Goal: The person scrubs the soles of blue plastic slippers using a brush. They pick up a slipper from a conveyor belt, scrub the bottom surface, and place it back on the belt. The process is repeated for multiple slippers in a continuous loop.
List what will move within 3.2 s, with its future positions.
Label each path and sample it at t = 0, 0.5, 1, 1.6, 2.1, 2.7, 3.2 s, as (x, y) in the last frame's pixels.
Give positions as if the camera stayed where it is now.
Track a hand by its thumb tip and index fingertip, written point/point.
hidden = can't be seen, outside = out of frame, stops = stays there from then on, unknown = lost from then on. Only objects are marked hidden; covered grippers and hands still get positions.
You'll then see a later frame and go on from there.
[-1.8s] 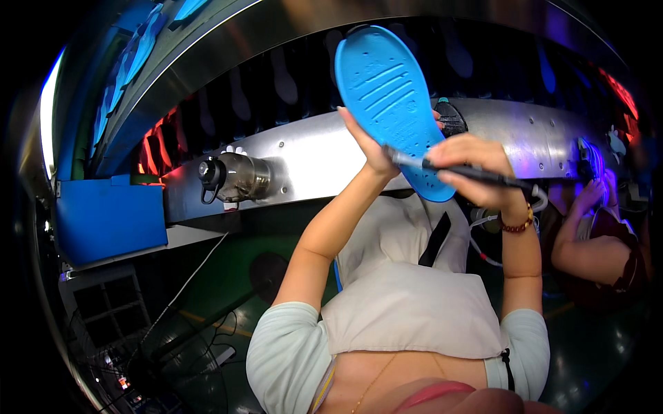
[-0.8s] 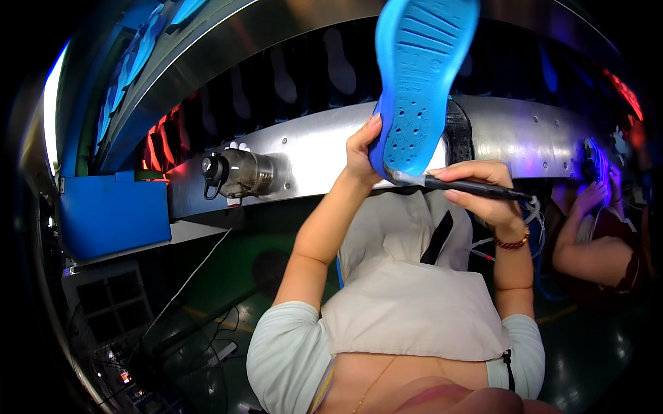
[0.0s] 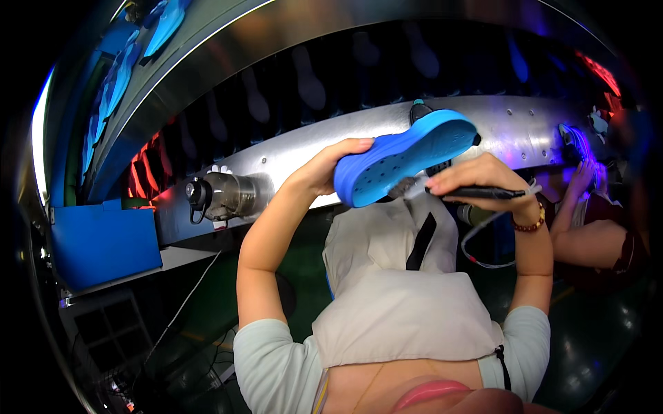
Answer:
black-handled brush with hose: (461, 190) (447, 168) (427, 206) (445, 200) (444, 160) (439, 187) (466, 182)
blue slipper sole: (404, 157) (360, 133) (361, 138) (353, 117) (372, 87) (393, 80) (432, 144)
left hand: (365, 137)/(386, 150) (308, 112)/(368, 105) (322, 118)/(372, 108) (298, 102)/(354, 82) (313, 102)/(377, 77) (341, 85)/(383, 73) (408, 116)/(424, 132)
right hand: (453, 202)/(442, 192) (436, 173)/(431, 158) (412, 198)/(406, 190) (434, 202)/(427, 188) (448, 167)/(439, 157) (428, 197)/(419, 186) (460, 187)/(449, 180)

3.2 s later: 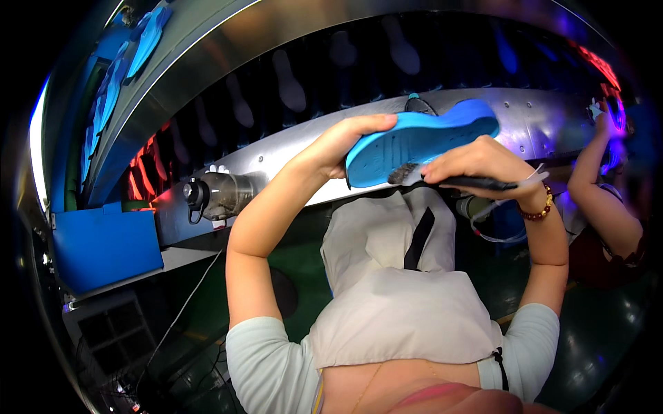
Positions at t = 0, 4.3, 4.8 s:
blue slipper sole: (420, 143) (182, 4) (182, 4)

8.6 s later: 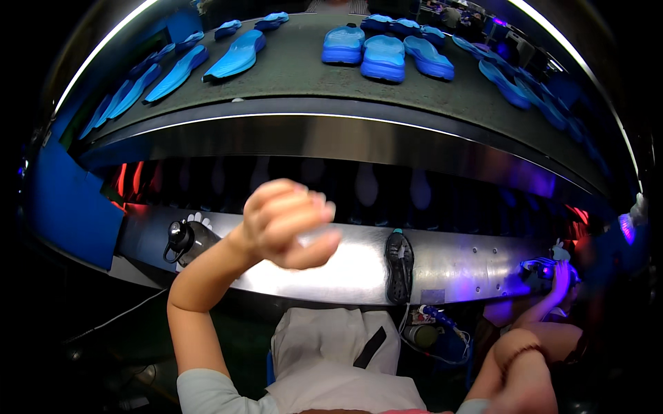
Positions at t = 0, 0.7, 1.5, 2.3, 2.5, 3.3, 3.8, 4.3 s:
black-handled brush with hose: hidden hidden hidden hidden hidden (404, 245) (412, 277) (408, 264)
blue slipper sole: (343, 45) (330, 39) (338, 43) (288, 143) (322, 286) (325, 282) (372, 282) (378, 291)
blue slipper sole: (383, 58) (383, 58) (463, 68) (476, 84) stops
blue slipper sole: (429, 57) (406, 56) (487, 77) (506, 103) stops
left hand: (304, 236)/(314, 238) (355, 74)/(331, 62) (339, 74)/(333, 62) (248, 218)/(256, 195) (288, 291)/(320, 286) (317, 278)/(332, 281) (340, 259)/(381, 273) (343, 270)/(390, 282)
right hand: outside (392, 78)/(398, 54) (464, 99)/(477, 91) (400, 310)/(373, 312) (394, 305)/(379, 309) (392, 243)/(392, 242) (410, 277)/(410, 269) (407, 261)/(405, 255)

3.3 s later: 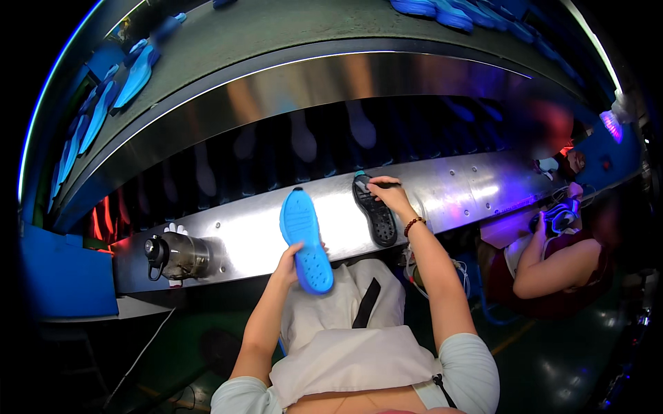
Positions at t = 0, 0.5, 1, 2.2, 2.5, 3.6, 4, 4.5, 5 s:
black-handled brush with hose: (383, 185) (393, 215) (384, 201) (389, 241) (392, 239) (384, 257) (403, 273) (412, 264) (379, 235)
blue slipper sole: (306, 240) (348, 227) (352, 235) (327, 212) (299, 193) (336, 165) (358, 215) (335, 228) (315, 220)
left hand: (300, 239)/(318, 239) (316, 213)/(363, 219) (318, 223)/(371, 225) (289, 204)/(351, 197) (261, 202)/(324, 177) (293, 205)/(331, 183) (332, 212)/(356, 218) (308, 217)/(331, 227) (275, 199)/(329, 190)
right hand: (369, 185)/(370, 185) (391, 215)/(389, 207) (382, 199)/(379, 192) (372, 253)/(364, 241) (373, 252)/(367, 243) (372, 268)/(365, 256) (385, 285)/(375, 277) (400, 269)/(390, 262) (371, 239)/(367, 228)

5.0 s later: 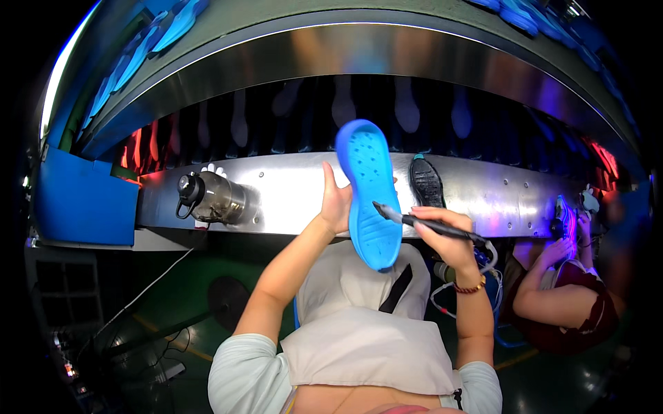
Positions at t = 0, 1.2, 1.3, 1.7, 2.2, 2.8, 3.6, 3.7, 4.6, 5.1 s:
black-handled brush with hose: (427, 224) (430, 262) (433, 235) (429, 262) (432, 277) (446, 247) (470, 231) (470, 220) (468, 227) (474, 216)
blue slipper sole: (371, 195) (355, 158) (361, 154) (398, 137) (415, 157) (407, 217) (349, 128) (275, 53) (212, 9) (212, 9)
blue slipper sole: outside outside outside outside outside outside outside outside outside (350, 144)
left hand: (327, 163)/(384, 165) (295, 131)/(366, 118) (302, 121)/(376, 114) (349, 156)/(388, 144) (365, 148)/(401, 151) (390, 198)/(403, 202) (277, 151)/(316, 127) (209, 73)/(281, 40) (457, 11)/outside (303, 189)/(358, 170)
right hand: (418, 226)/(417, 213) (416, 265)/(412, 254) (432, 244)/(432, 231) (416, 266)/(419, 251) (410, 279)/(408, 270) (437, 254)/(430, 242) (481, 235)/(470, 220) (479, 222)/(470, 210) (467, 228)/(468, 218) (478, 216)/(476, 207)

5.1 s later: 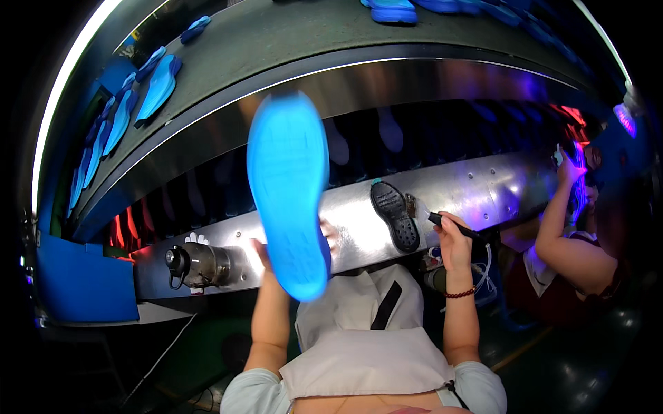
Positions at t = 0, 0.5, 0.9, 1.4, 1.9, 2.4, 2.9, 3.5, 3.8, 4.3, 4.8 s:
black-handled brush with hose: (440, 220) (389, 200) (382, 267) (384, 254) (392, 252) (399, 251) (393, 265) (409, 269) (416, 258) (380, 263) (395, 261)
blue slipper sole: (290, 195) (355, 245) (334, 241) (342, 236) (289, 216) (282, 209) (362, 197) (362, 243) (347, 239) (340, 233) (317, 227)
left hand: (265, 242)/(311, 212) (319, 227)/(374, 222) (297, 225)/(352, 219) (295, 221)/(348, 204) (250, 226)/(314, 190) (234, 220)/(302, 176) (318, 223)/(348, 204) (336, 230)/(361, 233) (305, 225)/(337, 227) (307, 211)/(355, 204) (276, 207)/(332, 187)
right hand: (445, 220)/(441, 212) (379, 200)/(378, 195) (372, 273)/(368, 264) (371, 259)/(364, 249) (383, 257)/(378, 246) (394, 262)/(387, 249) (384, 270)/(376, 257) (404, 275)/(394, 267) (410, 269)/(401, 258) (372, 261)/(368, 254) (379, 270)/(376, 257)

